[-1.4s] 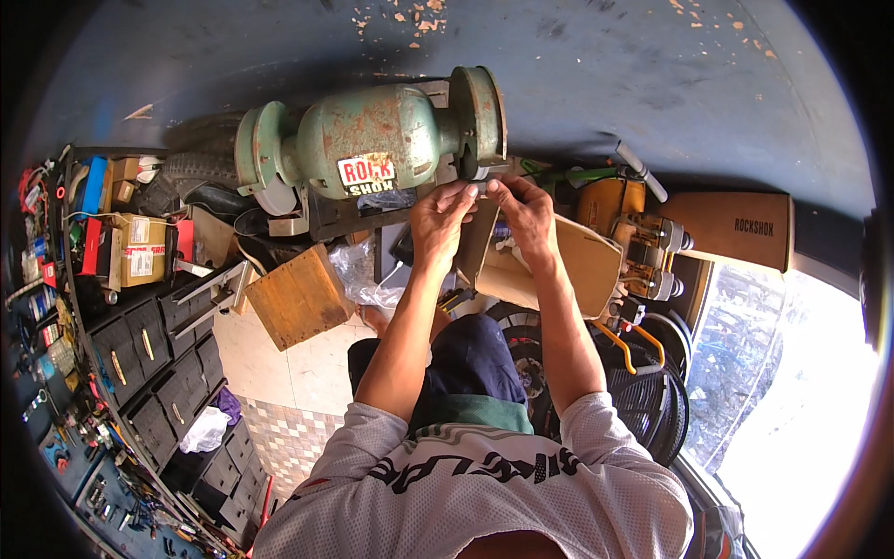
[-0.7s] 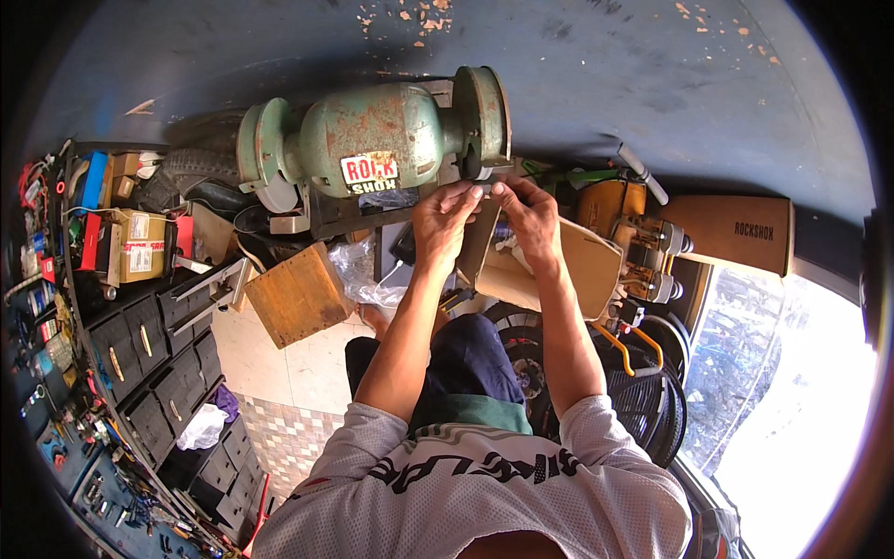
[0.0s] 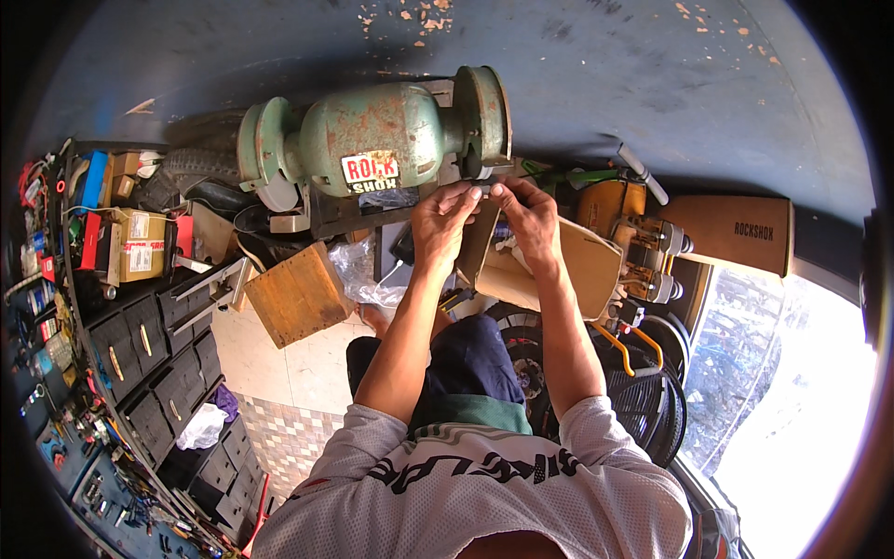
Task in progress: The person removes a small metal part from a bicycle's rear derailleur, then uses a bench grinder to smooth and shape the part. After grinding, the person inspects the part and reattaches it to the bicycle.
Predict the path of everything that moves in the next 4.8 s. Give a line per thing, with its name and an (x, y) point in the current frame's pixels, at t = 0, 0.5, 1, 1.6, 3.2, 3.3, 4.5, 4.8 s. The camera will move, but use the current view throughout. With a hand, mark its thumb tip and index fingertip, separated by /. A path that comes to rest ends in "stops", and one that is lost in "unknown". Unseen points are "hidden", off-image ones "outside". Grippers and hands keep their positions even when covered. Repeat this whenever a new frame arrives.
left hand: (476, 190)/(473, 185) (476, 190)/(474, 185) (476, 189)/(473, 184) (477, 187)/(473, 184) (476, 207)/(471, 197) (476, 213)/(471, 200) (476, 208)/(470, 200) (476, 203)/(473, 194)
right hand: (495, 188)/(493, 185) (495, 188)/(495, 185) (494, 187)/(492, 184) (496, 186)/(493, 186) (493, 205)/(496, 196) (494, 211)/(497, 200) (495, 210)/(502, 192) (496, 203)/(501, 188)

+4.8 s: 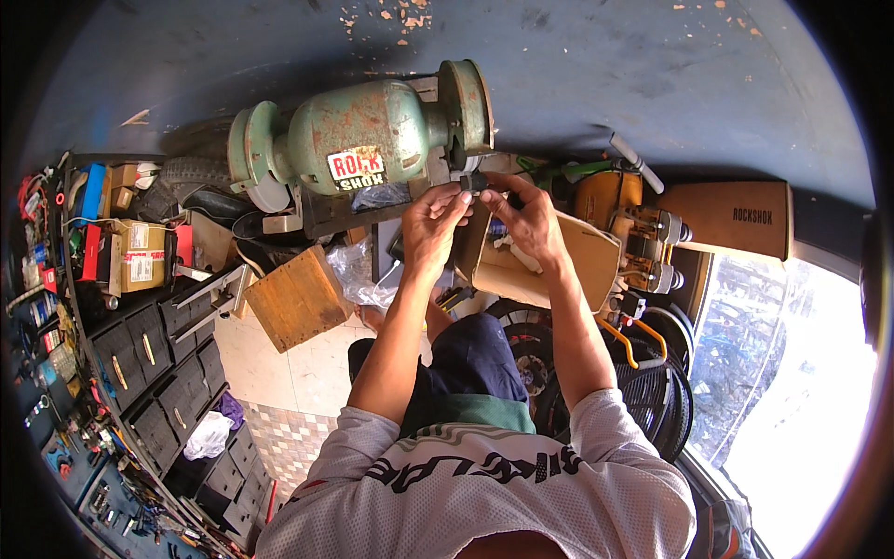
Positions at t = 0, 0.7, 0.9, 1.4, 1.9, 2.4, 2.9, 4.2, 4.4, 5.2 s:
small dark metal part: (475, 182) (476, 179) (473, 178) (476, 177) (474, 177) (471, 177) (473, 183) (473, 180) (471, 181) (339, 414)
left hand: (466, 196)/(463, 188) (466, 192)/(464, 186) (465, 190)/(464, 185) (467, 188)/(467, 186) (466, 188)/(465, 183) (463, 186)/(463, 182) (464, 184)/(464, 182) (462, 180)/(462, 181) (460, 186)/(462, 186) (315, 423)/(313, 396)
right hand: (486, 195)/(491, 180) (487, 189)/(491, 175) (485, 189)/(491, 176) (487, 187)/(493, 175) (486, 186)/(491, 173) (484, 183)/(488, 175) (485, 181)/(488, 175) (484, 175)/(488, 176) (484, 182)/(489, 183) (370, 435)/(347, 414)

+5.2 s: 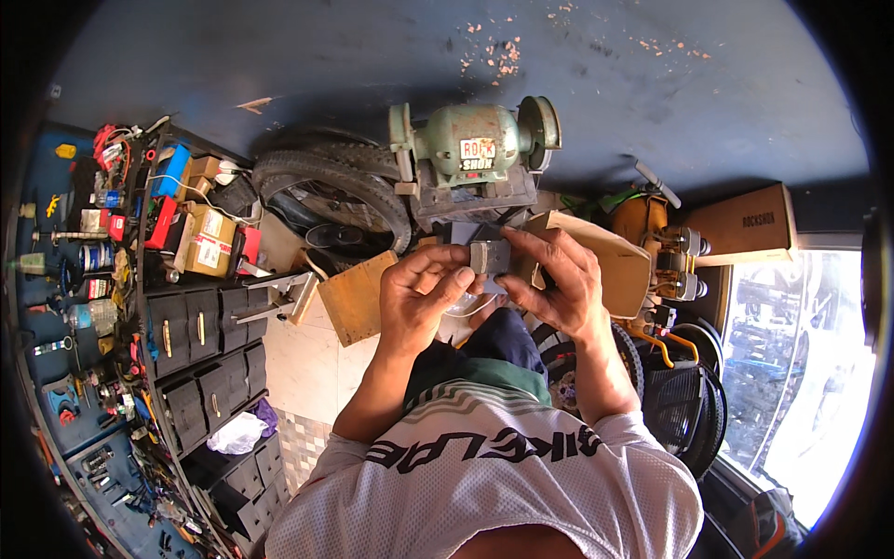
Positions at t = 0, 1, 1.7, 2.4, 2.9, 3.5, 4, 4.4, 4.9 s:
small dark metal part: (490, 257) (442, 294) (536, 265) (542, 196) (538, 186) stops
left hand: (465, 274)/(466, 255) (373, 291)/(363, 286) (527, 258)/(523, 262) (534, 193)/(533, 200) (533, 193)/(526, 186) (536, 191)/(528, 186) stops
right hand: (505, 283)/(511, 231) (516, 262)/(455, 258) (570, 230)/(529, 212) (550, 205)/(546, 190) (552, 191)/(544, 183) (551, 187)/(546, 184) (551, 185)/(546, 183) stops

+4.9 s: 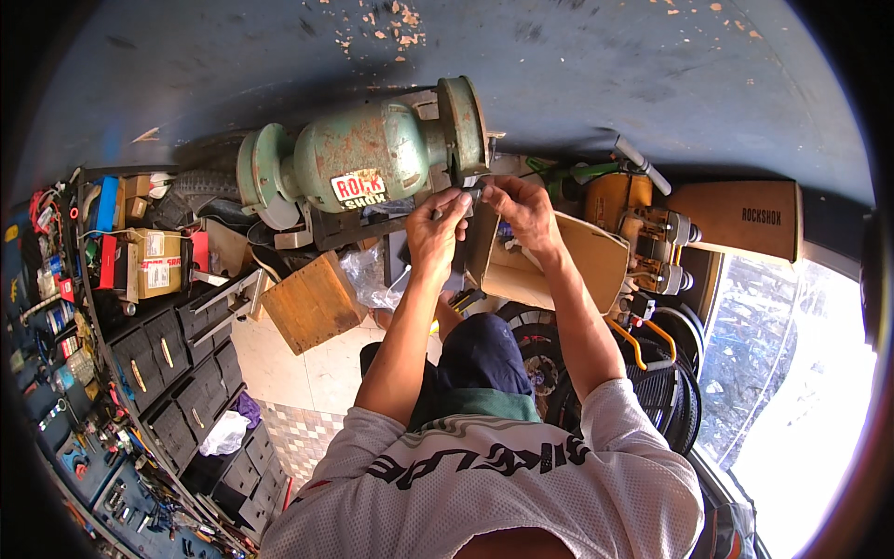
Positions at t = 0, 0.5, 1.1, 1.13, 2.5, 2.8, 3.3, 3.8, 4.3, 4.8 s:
small dark metal part: (474, 191) (474, 191) (474, 191) (473, 191) (503, 223) (477, 201) (475, 192) stops
left hand: (466, 197)/(459, 193) (466, 196)/(461, 193) (465, 193)/(463, 194) (465, 193)/(464, 194) (437, 278)/(436, 244) (466, 218)/(459, 197) (467, 205)/(461, 194) stops
right hand: (488, 192)/(484, 189) (486, 190)/(484, 188) (487, 189)/(484, 190) (487, 189)/(484, 191) (514, 235)/(511, 223) (491, 213)/(491, 195) (490, 202)/(487, 190) (489, 199)/(487, 189) (489, 194)/(486, 186) (488, 190)/(486, 185)

